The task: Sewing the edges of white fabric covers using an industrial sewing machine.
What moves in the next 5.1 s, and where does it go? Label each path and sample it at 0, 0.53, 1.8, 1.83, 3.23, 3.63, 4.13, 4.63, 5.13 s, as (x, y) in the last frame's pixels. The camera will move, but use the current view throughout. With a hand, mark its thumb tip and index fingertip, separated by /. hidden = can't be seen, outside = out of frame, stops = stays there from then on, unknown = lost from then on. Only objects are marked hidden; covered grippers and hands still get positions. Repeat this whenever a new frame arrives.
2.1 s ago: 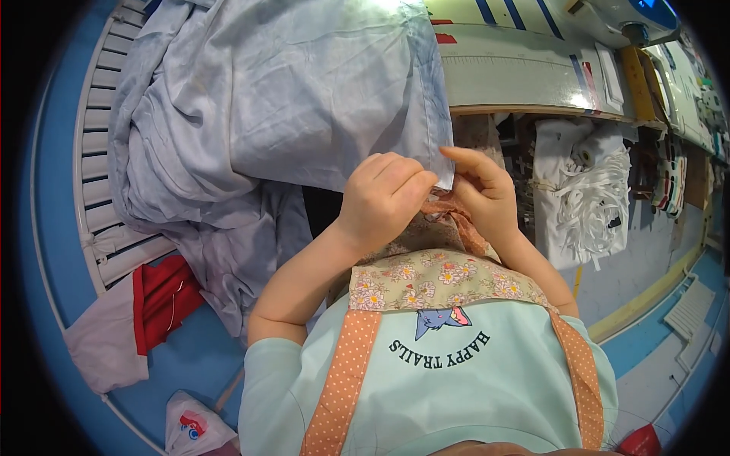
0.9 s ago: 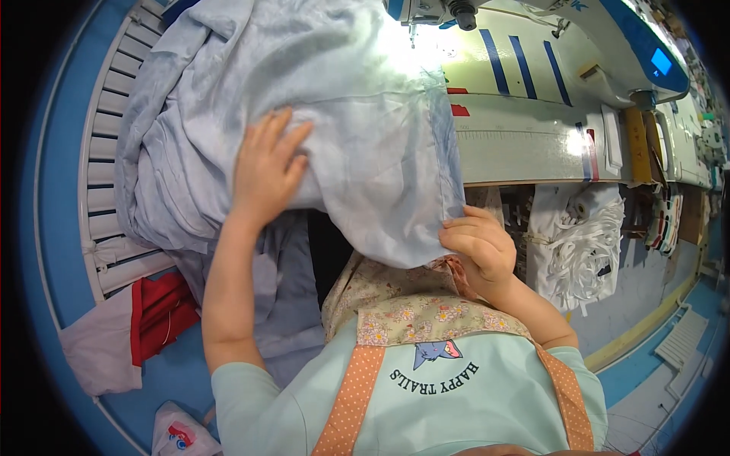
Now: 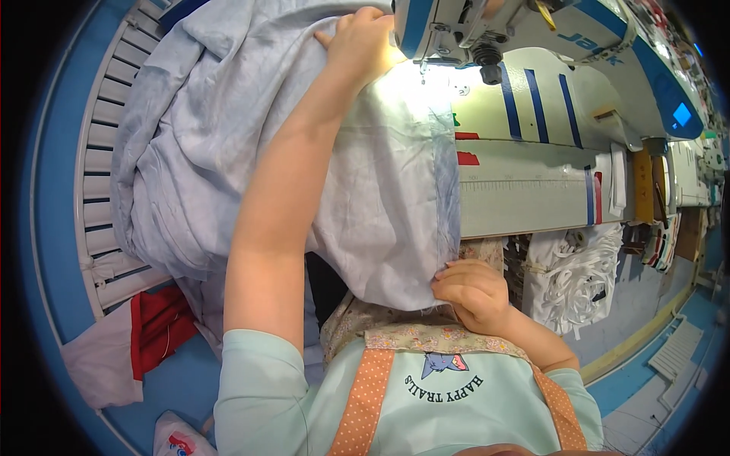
pale blue-white fabric cover: (302, 160) (316, 161) (256, 100) (256, 98) (278, 132) (274, 130) (269, 131) (272, 124) (268, 129)
left hand: (397, 37)/(389, 22) (400, 42)/(400, 37) (343, 158)/(343, 110) (327, 169)/(325, 124) (324, 290)/(324, 286) (324, 308)/(326, 305) (306, 223)/(300, 191) (263, 201)/(259, 166) (360, 255)/(358, 221)
right hand: (446, 295)/(441, 292) (450, 288)/(446, 285) (438, 256)/(434, 249) (439, 255)/(434, 248) (423, 251)/(421, 244) stops

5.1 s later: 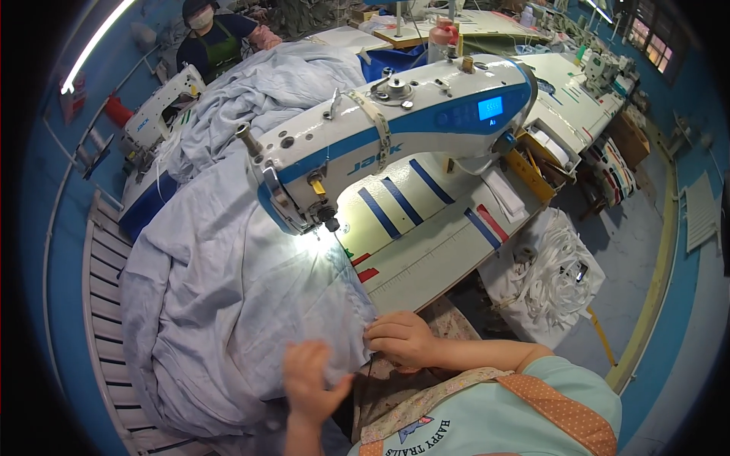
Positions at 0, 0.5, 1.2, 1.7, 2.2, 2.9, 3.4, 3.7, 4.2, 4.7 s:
pale blue-white fabric cover: (240, 310) (242, 303) (267, 333) (246, 300) (245, 306) (273, 353) (274, 351) (271, 351) (265, 350) (251, 317)
left hand: (338, 370)/(322, 348) (359, 353)/(363, 342) (362, 352)/(365, 344) (361, 350)/(361, 345) (350, 340)/(349, 336) (358, 337)/(357, 334) (366, 345)/(369, 339) (363, 345)/(366, 340) (371, 353)/(369, 345) (332, 341)/(325, 322)
right hand: (380, 348)/(375, 344) (383, 346)/(377, 340) (393, 341)/(377, 329) (381, 341)/(372, 335) (381, 326)/(371, 319) (389, 327)/(389, 320) (393, 332)/(392, 331) (392, 330)/(378, 329) (393, 331)/(381, 329) (391, 343)/(382, 333)

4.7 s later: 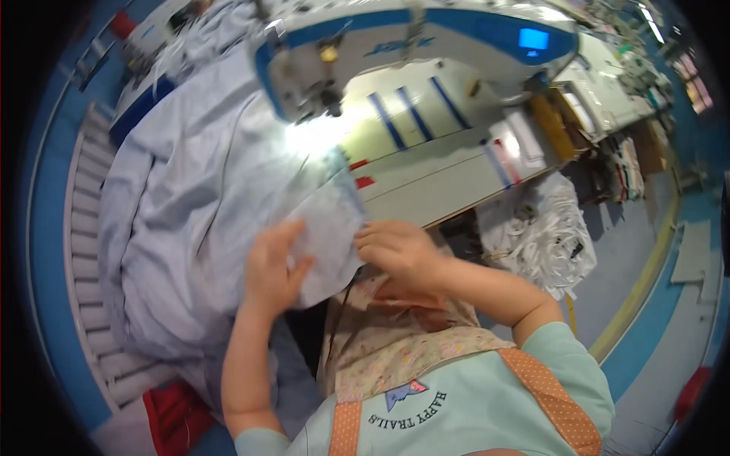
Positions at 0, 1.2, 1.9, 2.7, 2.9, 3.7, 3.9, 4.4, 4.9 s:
pale blue-white fabric cover: (222, 217) (217, 186) (217, 218) (241, 207) (235, 201) (209, 234) (209, 236) (210, 230) (215, 215)
left hand: (310, 255)/(304, 231) (296, 119)/(289, 92) (300, 121)/(294, 101) (302, 88)/(313, 78) (302, 84)/(307, 77) (297, 222)/(288, 191) (333, 197)/(327, 187) (331, 213)/(331, 202) (323, 217)/(334, 182)
right hand: (375, 267)/(366, 254) (368, 274)/(356, 260) (381, 271)/(369, 257) (366, 231)/(352, 226) (360, 220)/(347, 214) (349, 181)/(340, 178) (349, 178)/(339, 167) (358, 196)/(345, 189) (361, 197)/(350, 189)

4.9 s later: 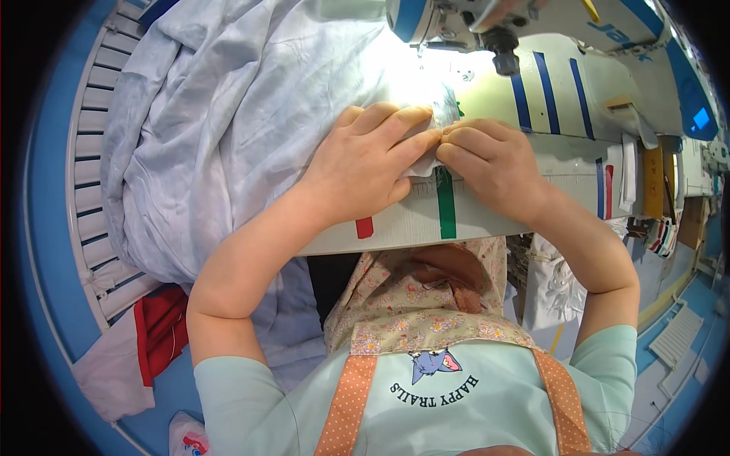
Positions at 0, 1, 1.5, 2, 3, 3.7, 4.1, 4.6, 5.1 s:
pale blue-white fabric cover: (251, 137) (233, 114) (233, 112) (231, 107) (222, 138) (245, 187) (307, 199) (287, 177) (288, 181)
left hand: (399, 171)/(431, 134) (394, 118)/(416, 104) (396, 103)/(408, 96) (396, 85)/(407, 78) (322, 69)/(320, 45) (287, 200)/(288, 172) (304, 199)/(280, 144) (234, 164)/(216, 126) (275, 150)/(256, 103)
right hand: (457, 166)/(449, 153) (458, 118)/(441, 108) (462, 106)/(442, 93) (464, 94)/(447, 82) (485, 73)/(479, 63) (359, 249)/(361, 238) (538, 313)/(521, 262) (434, 282)/(437, 259) (438, 296)/(440, 283)

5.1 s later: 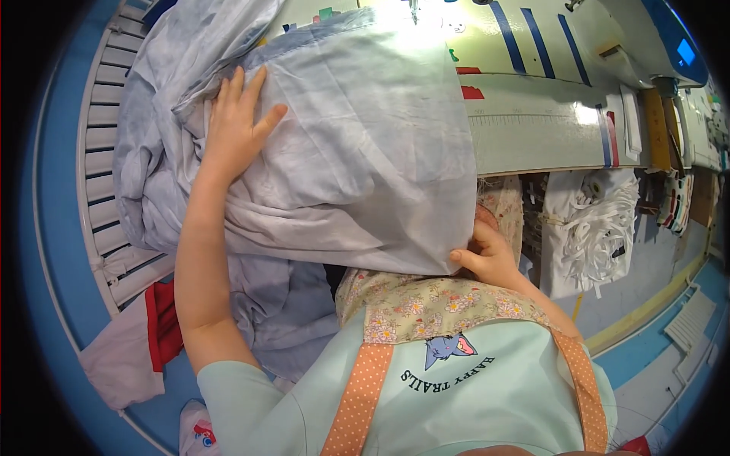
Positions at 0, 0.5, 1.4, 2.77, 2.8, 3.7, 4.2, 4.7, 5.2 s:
pale blue-white fabric cover: (297, 148) (307, 154) (298, 148) (280, 129) stops
white ribbon strip: hidden hidden hidden hidden hidden (601, 249) (664, 241) (498, 146) (446, 121)
left hand: (283, 113)/(264, 71) (285, 106)/(269, 65) (284, 108)/(266, 67) (356, 93)/(347, 41) (354, 92)/(347, 41) (351, 91)/(349, 44) (351, 92)/(351, 51) (470, 159)/(477, 139) (298, 94)/(304, 100)
right hand: (450, 252)/(452, 240) (445, 268)/(443, 257) (453, 259)/(448, 253) (595, 221)/(599, 225) (596, 225)/(600, 229) (595, 248)/(594, 250) (667, 243)/(665, 238) (526, 142)/(524, 134) (575, 174)/(571, 172)

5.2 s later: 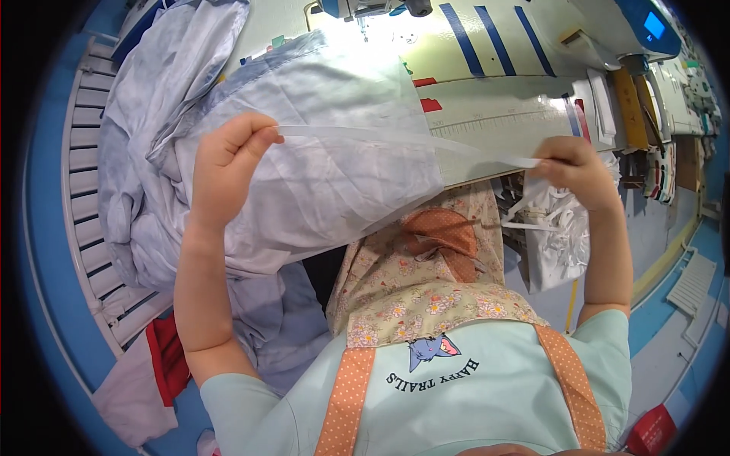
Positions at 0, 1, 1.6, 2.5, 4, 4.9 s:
pale blue-white fabric cover: (257, 160) (257, 160) (257, 160) (257, 160) (257, 163) (264, 174)
white ribbon strip: (405, 138) (390, 42) (369, 51) (368, 51) (382, 49) (359, 47)
left hand: (258, 131)/(265, 135) (343, 54)/(329, 64) (330, 65)/(314, 72) (332, 65)/(312, 71) (342, 71)/(356, 48) (325, 91)/(328, 64)
right hand: (547, 169)/(543, 167) (446, 46)/(450, 45) (416, 77)/(410, 35) (413, 89)/(414, 44) (429, 53)/(427, 36) (444, 226)/(436, 221)

